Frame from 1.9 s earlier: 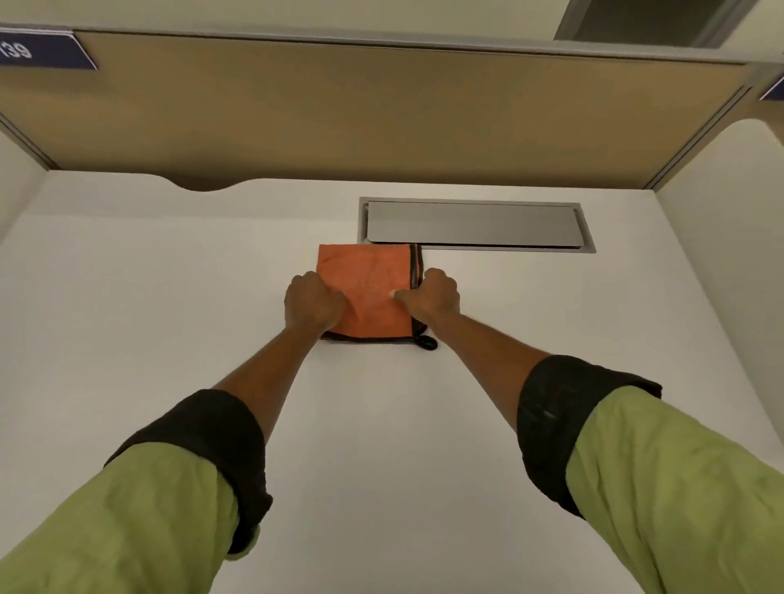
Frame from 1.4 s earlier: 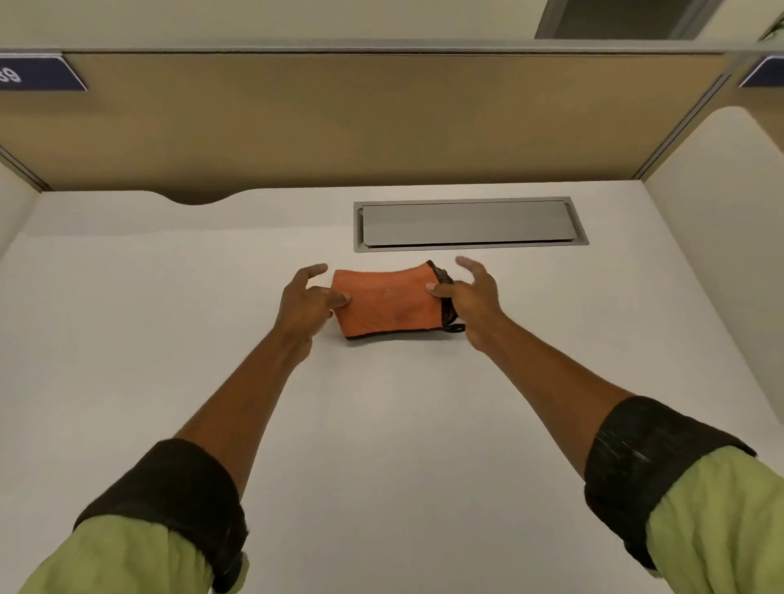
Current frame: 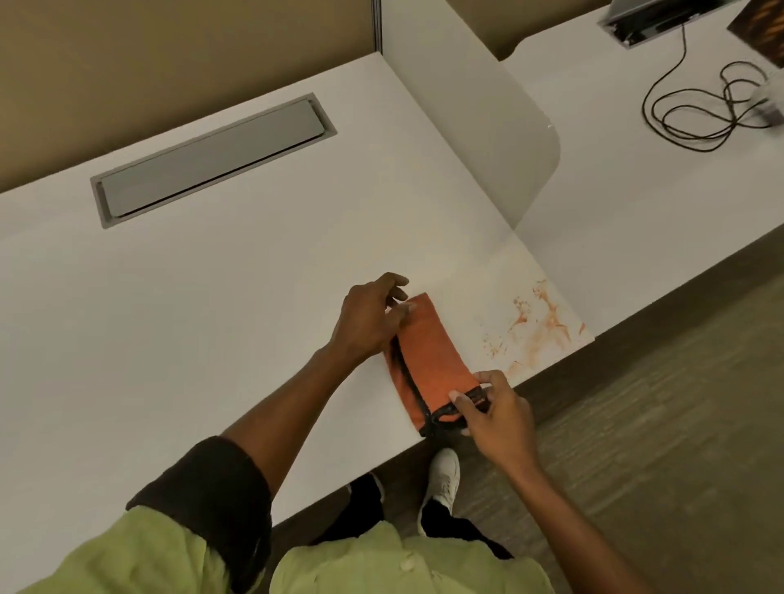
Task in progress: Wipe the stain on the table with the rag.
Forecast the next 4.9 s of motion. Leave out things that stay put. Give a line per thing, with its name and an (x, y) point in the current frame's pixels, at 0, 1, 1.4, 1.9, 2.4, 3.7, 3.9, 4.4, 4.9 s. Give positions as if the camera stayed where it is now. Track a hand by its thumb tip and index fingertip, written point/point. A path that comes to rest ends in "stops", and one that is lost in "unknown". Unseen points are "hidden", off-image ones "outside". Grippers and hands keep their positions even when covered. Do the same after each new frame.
orange rag with black trim: (432, 363) (453, 362) (468, 351) (508, 319) (525, 308) (498, 344) (502, 328) (503, 339) (547, 309)
left hand: (409, 304)/(404, 282) (375, 354)/(354, 320) stops
right hand: (451, 393)/(472, 376) (437, 397)/(421, 336) (442, 368)/(441, 312) (470, 319)/(498, 279) (489, 301)/(517, 272) (480, 362)/(481, 306) (482, 336)/(479, 283) (483, 352)/(468, 305) (536, 325)/(522, 274)

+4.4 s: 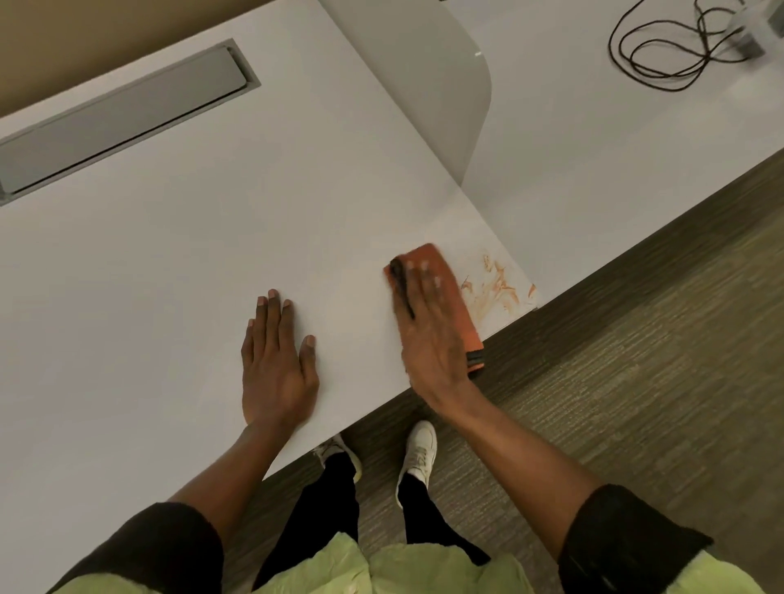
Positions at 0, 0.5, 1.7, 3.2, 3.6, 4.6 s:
orange rag with black trim: (439, 309) (488, 273) (418, 312) (522, 271) (442, 334) (418, 350)
right hand: (418, 324)/(400, 273) (478, 291)/(460, 236) (391, 328)/(380, 281) (505, 287)/(497, 224) (446, 364)/(400, 326) (408, 377)/(372, 350)

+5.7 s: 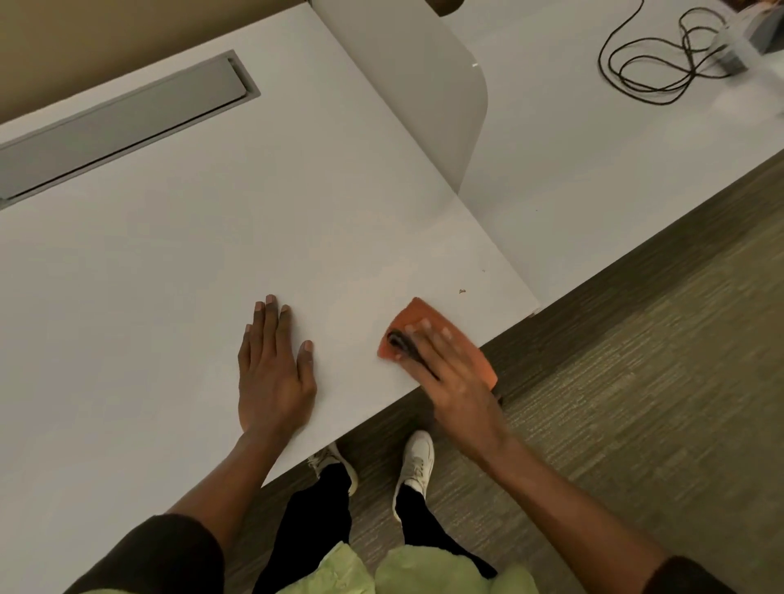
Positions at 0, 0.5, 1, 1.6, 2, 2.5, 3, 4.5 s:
orange rag with black trim: (441, 350) (452, 352) (449, 351) (470, 331) (490, 337) (500, 327) (461, 289) (507, 295)
left hand: (303, 339)/(280, 304) (303, 339)/(280, 304) (302, 338)/(279, 302) (307, 335)/(278, 303) (340, 323)/(281, 302) stops
right hand: (452, 379)/(404, 340) (462, 384)/(412, 348) (453, 385)/(406, 349) (479, 353)/(436, 317) (482, 364)/(448, 311) (480, 345)/(460, 289) (442, 304)/(413, 254) (504, 303)/(478, 266)

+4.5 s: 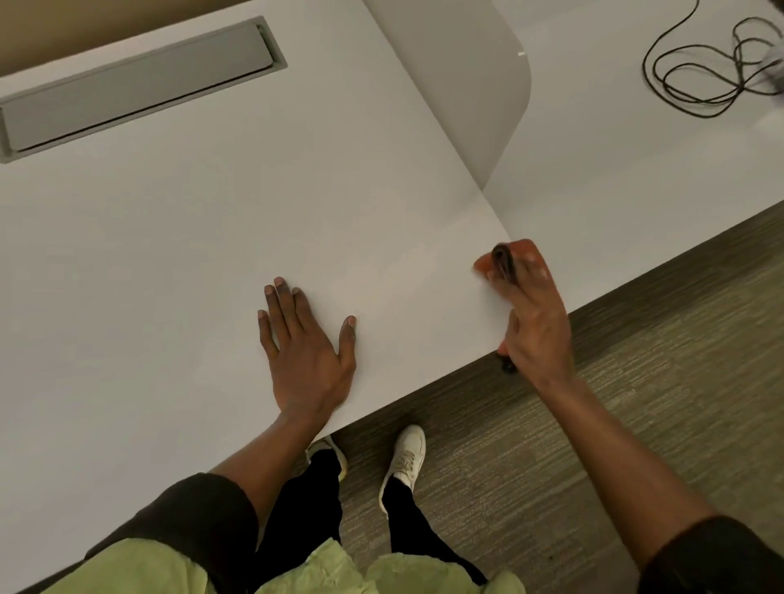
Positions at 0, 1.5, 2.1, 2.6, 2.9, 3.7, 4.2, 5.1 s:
orange rag with black trim: (524, 300) (463, 273) (527, 316) (505, 332) (530, 321) (486, 256) (486, 361) (431, 398)
left hand: (346, 315)/(288, 288) (325, 309)/(291, 284) (316, 319)/(286, 287) (315, 318)/(285, 287) (315, 320)/(286, 288) (316, 322)/(286, 290) (322, 319)/(290, 287) (470, 306)/(462, 283)
right hand: (521, 309)/(498, 267) (445, 278)/(422, 232) (506, 325)/(505, 266) (496, 345)/(483, 293) (516, 333)/(512, 276) (476, 255)/(452, 213) (459, 374)/(481, 319) (424, 398)/(467, 372)

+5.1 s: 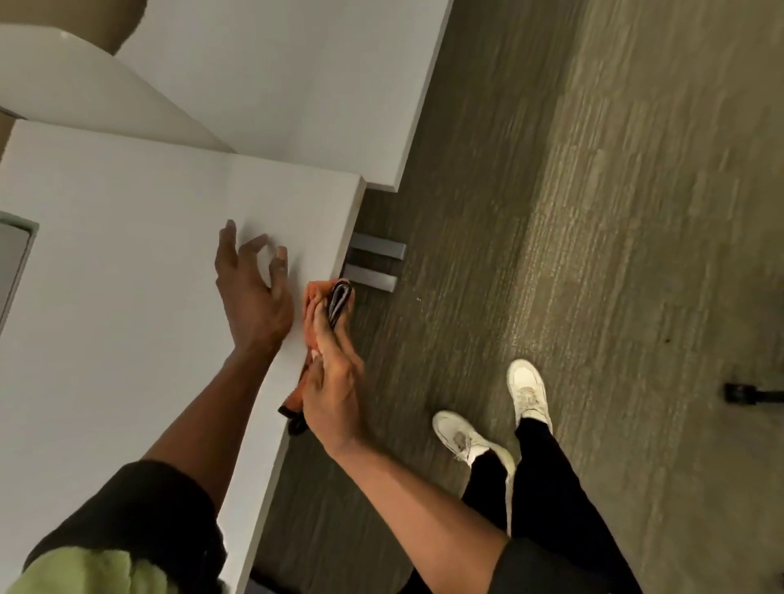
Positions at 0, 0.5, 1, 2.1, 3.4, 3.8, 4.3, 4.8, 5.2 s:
orange rag with black trim: (317, 347) (330, 292) (351, 217) (356, 200) (397, 169) (341, 169) (377, 178) (296, 164) (364, 181)
left hand: (278, 251)/(265, 240) (275, 248)/(262, 234) (278, 252)/(263, 235) (273, 258)/(258, 236) (281, 180)/(248, 217) (283, 180)/(256, 217) (284, 180)/(260, 217) (288, 191)/(263, 216) (288, 192)/(263, 217)
right hand: (315, 352)/(322, 300) (328, 303)/(338, 250) (352, 229)/(365, 173) (360, 210)/(355, 161) (401, 167)/(361, 141) (341, 169)/(300, 156) (377, 176)/(336, 159) (291, 155)/(257, 150) (362, 176)/(322, 162)

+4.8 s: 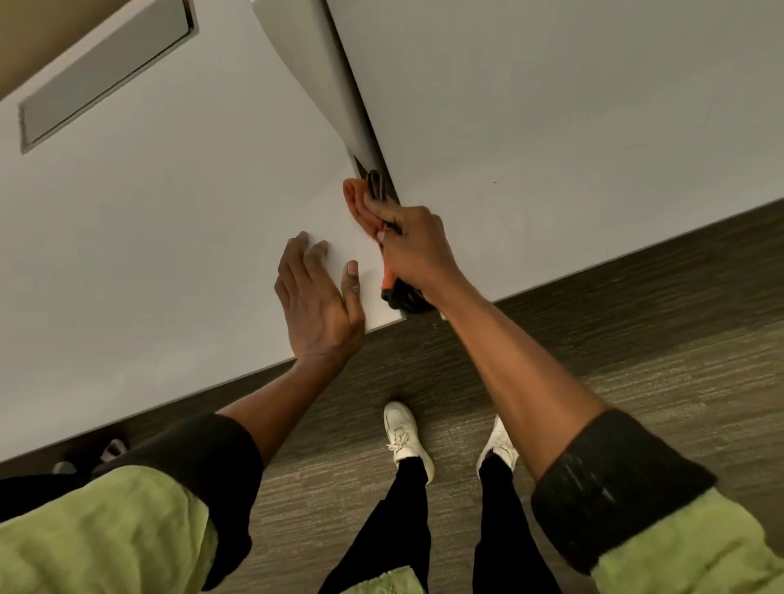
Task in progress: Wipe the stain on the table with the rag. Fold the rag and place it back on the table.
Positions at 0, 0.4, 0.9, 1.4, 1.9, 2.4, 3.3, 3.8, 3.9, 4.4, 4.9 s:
orange rag with black trim: (383, 241) (400, 329) (392, 280) (420, 406) (334, 395) (97, 446) outside outside outside outside outside
left hand: (348, 263)/(322, 248) (346, 264)/(320, 249) (346, 262)/(323, 247) (342, 263)/(319, 249) (237, 318)/(312, 343) (72, 408)/(86, 404) outside outside outside outside outside
right hand: (386, 233)/(369, 196) (406, 321)/(391, 276) (396, 272)/(381, 232) (434, 399)/(405, 345) (351, 391)/(304, 334) (100, 450)/(82, 412) (13, 259)/outside outside outside outside outside

